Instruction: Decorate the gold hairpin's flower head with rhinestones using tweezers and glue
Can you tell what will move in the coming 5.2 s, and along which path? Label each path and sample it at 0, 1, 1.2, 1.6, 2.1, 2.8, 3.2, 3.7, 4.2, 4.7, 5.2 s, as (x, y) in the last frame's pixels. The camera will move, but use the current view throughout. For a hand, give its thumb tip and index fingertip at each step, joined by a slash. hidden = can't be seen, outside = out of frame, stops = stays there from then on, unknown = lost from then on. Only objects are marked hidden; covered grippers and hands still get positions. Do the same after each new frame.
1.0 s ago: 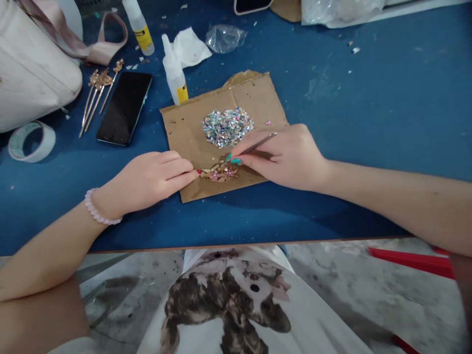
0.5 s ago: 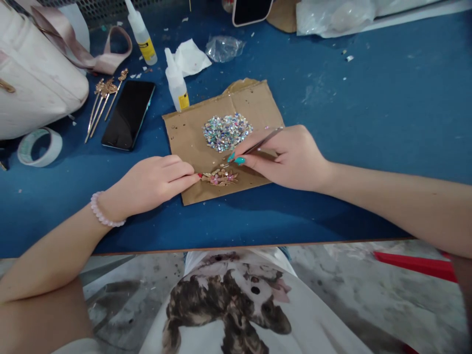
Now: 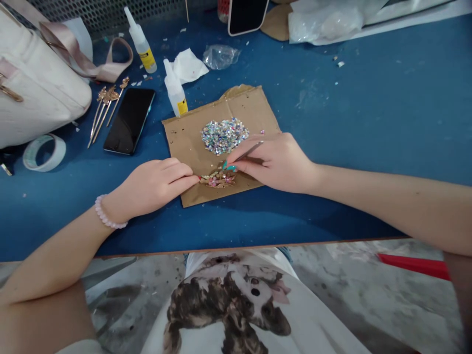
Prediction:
gold hairpin with pink rhinestone flower head: (214, 181) (220, 165) (231, 151) (233, 165) (235, 168) (237, 173) (237, 173) (238, 175) (234, 171) stops
metal tweezers: (244, 154) (277, 126) (299, 105) (307, 119) (327, 122) (339, 143) (340, 162) (355, 159) (338, 145) (350, 148) (353, 159)
left hand: (187, 183)/(195, 180) (201, 180)/(209, 181) (224, 171)/(224, 179) (228, 181)/(219, 190) (227, 183)/(210, 200) (223, 187)/(212, 207) (224, 187)/(213, 207) (224, 188)/(212, 207) (220, 185)/(220, 202) (222, 187)/(216, 204) (221, 186)/(216, 203)
right hand: (230, 160)/(226, 169) (247, 137)/(236, 146) (263, 121)/(253, 125) (263, 136)/(261, 142) (276, 145)/(267, 148) (266, 155)/(266, 166) (263, 157)/(267, 170) (270, 160)/(270, 171) (269, 156)/(265, 171) (270, 156)/(267, 171) (267, 161)/(275, 167)

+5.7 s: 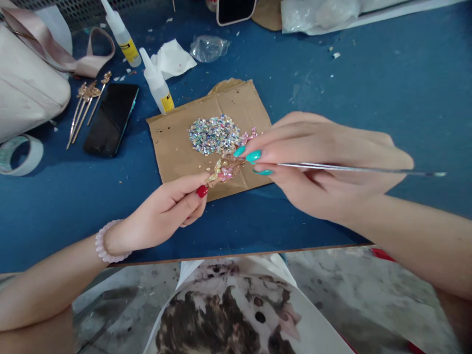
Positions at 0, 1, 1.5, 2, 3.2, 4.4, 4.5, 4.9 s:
metal tweezers: (339, 168) (321, 138) (307, 156) (299, 174) (302, 156) (307, 134) (306, 136) (304, 141)
left hand: (206, 190)/(202, 212) (212, 192)/(199, 207) (208, 192)/(204, 206) (210, 192)/(202, 204) (209, 192)/(203, 209) (209, 191)/(210, 202) (208, 191)/(213, 201) (205, 193)/(206, 209)
right hand: (248, 170)/(252, 177) (257, 156)/(246, 161) (252, 161)/(247, 169) (249, 167)/(247, 177) (252, 157)/(244, 172) (258, 151)/(248, 157) (254, 154)/(246, 161) (252, 156)/(246, 166)

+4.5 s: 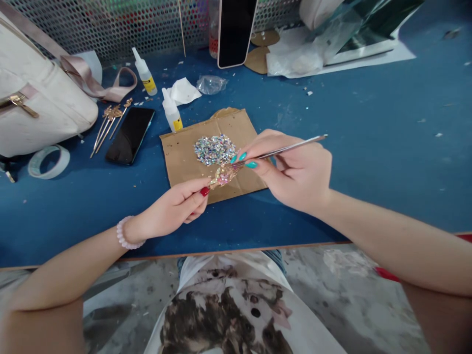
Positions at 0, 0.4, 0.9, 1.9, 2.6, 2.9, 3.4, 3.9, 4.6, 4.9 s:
gold hairpin with pink rhinestone flower head: (220, 178) (221, 179) (222, 182) (221, 182) (216, 182) (214, 183) stops
metal tweezers: (279, 150) (278, 154) (272, 145) (272, 137) (256, 146) (253, 147) (242, 162) (240, 165) (240, 153) (239, 154)
left hand: (212, 192)/(215, 202) (209, 194)/(209, 208) (208, 196)/(208, 211) (204, 194)/(207, 200) (200, 189)/(195, 192) (200, 190)/(197, 190) (207, 196)/(209, 184) (202, 197)/(205, 194) (197, 181)/(197, 178) (203, 189)/(198, 183)
right hand: (245, 162)/(240, 168) (245, 164)/(240, 171) (244, 158)/(243, 163) (248, 149)/(246, 153) (234, 158)/(235, 161) (233, 161)/(235, 164) (221, 182)/(220, 178) (219, 188)/(219, 183) (227, 165)/(222, 166) (225, 166)/(221, 167)

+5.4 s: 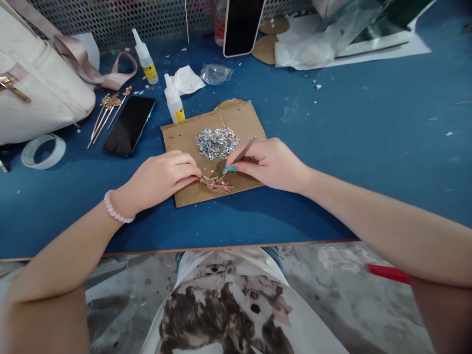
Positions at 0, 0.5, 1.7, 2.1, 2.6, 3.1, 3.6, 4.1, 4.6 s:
metal tweezers: (241, 154) (241, 157) (243, 164) (242, 160) (245, 156) (249, 151) (231, 165) (239, 155) (242, 163)
left hand: (199, 179)/(199, 177) (200, 178)/(200, 177) (200, 177)/(201, 178) (200, 176)/(201, 178) (200, 176)/(201, 178) (202, 182)/(204, 175) (209, 186)/(208, 181) (201, 180)/(204, 178) (193, 165)/(193, 169)
right hand: (228, 165)/(224, 170) (228, 167)/(224, 171) (227, 170)/(222, 179) (226, 169)/(224, 176) (229, 167)/(227, 171) (228, 169)/(229, 170) (219, 175)/(225, 179) (221, 169)/(219, 168) (229, 172)/(227, 178)

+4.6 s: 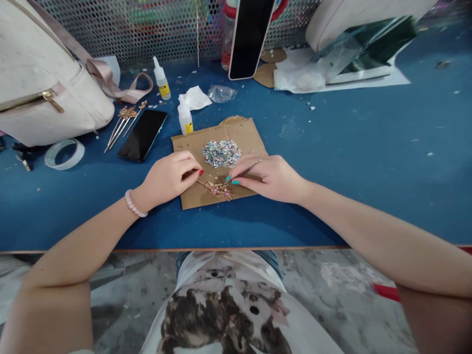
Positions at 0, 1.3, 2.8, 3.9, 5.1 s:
left hand: (200, 171)/(199, 175) (201, 184)/(200, 188) stops

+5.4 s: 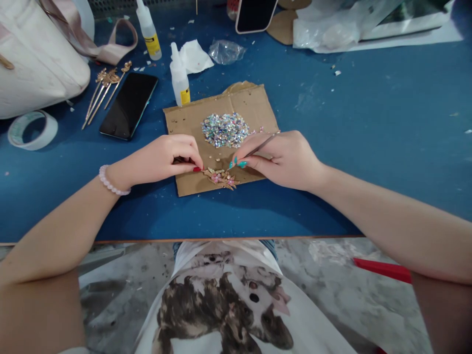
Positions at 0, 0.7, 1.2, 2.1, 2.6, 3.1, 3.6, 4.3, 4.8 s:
metal tweezers: (252, 152) (259, 146) (252, 157) (257, 149) (250, 153) stops
left hand: (199, 167)/(198, 172) (198, 167)/(200, 171) (208, 171)/(218, 168) (188, 142)/(199, 138) (196, 164)/(197, 166) (198, 166)/(194, 170) stops

